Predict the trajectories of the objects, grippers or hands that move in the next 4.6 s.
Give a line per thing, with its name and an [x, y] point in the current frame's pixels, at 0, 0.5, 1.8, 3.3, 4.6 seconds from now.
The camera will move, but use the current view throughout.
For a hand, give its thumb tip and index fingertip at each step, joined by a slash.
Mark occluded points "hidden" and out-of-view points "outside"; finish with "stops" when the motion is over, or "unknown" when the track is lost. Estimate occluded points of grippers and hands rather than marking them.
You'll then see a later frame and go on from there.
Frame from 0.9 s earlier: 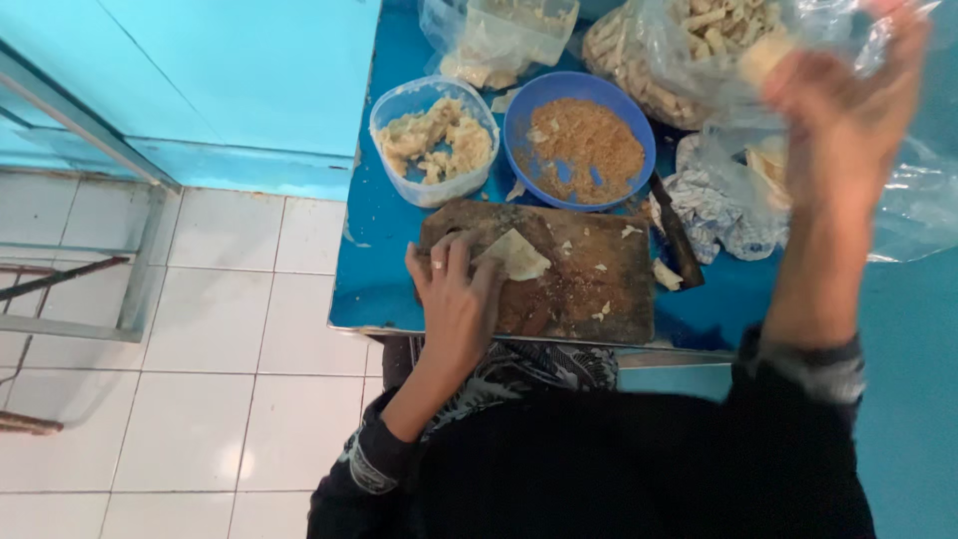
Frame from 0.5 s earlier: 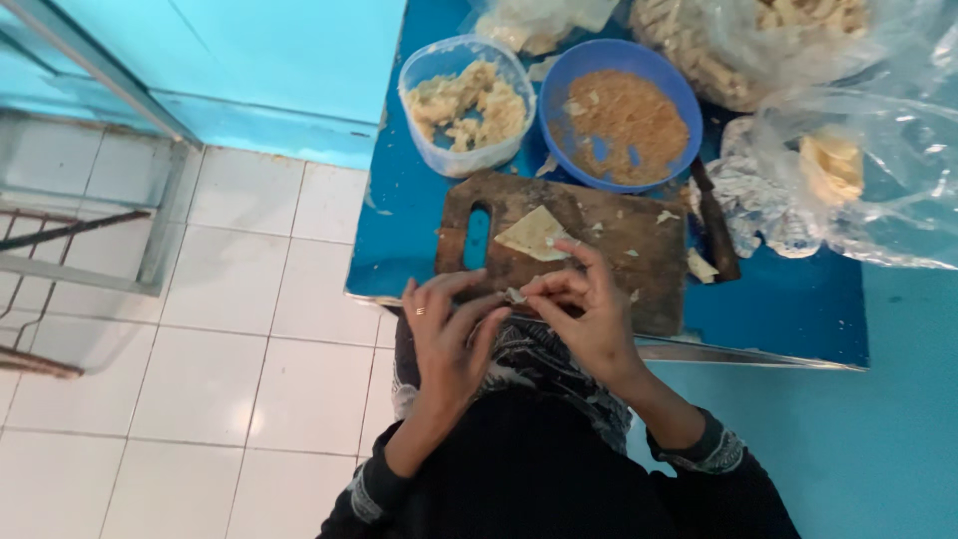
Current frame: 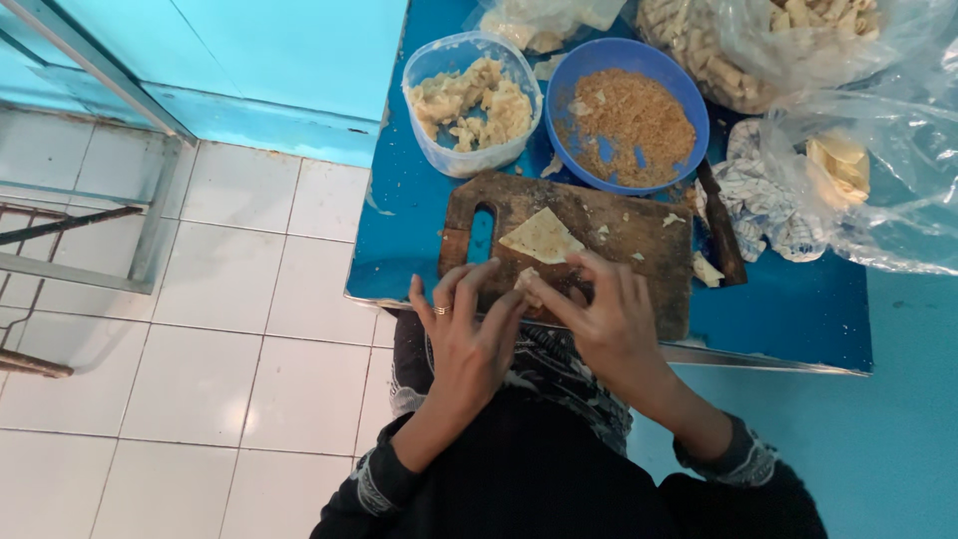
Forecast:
small rolled pastry wrapper: [527, 283] [527, 300] hidden [811, 43] hidden
left hand: [518, 310]/[518, 291] [519, 316]/[514, 303] [520, 299]/[510, 289] [499, 216]/[495, 205] [507, 252]/[500, 245]
right hand: [572, 294]/[525, 277] [538, 325]/[541, 304] [533, 305]/[538, 290] [812, 78]/[847, 45] [523, 134]/[533, 132]

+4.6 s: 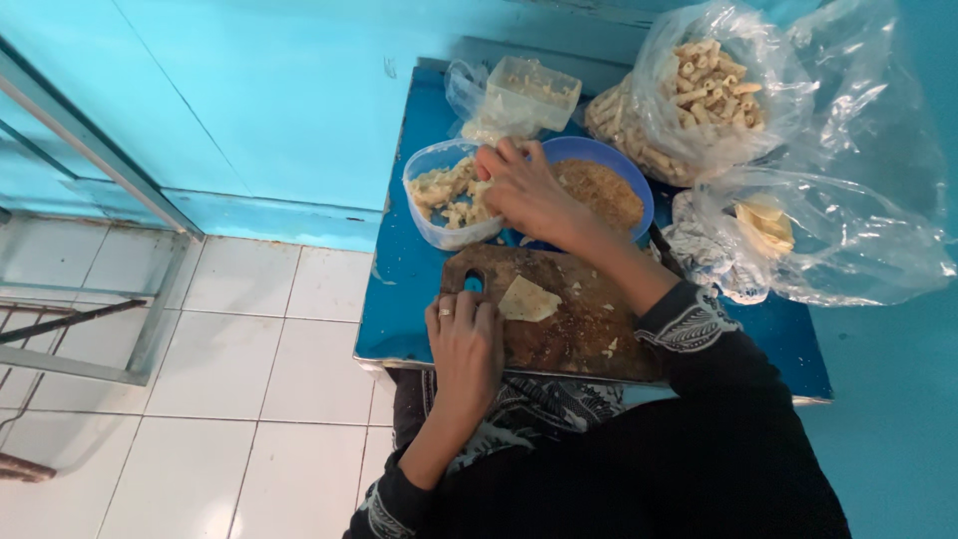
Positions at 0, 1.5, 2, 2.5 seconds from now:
right hand: [504, 214]/[512, 212] [574, 278]/[556, 277] [538, 273]/[532, 262] [622, 228]/[624, 198]

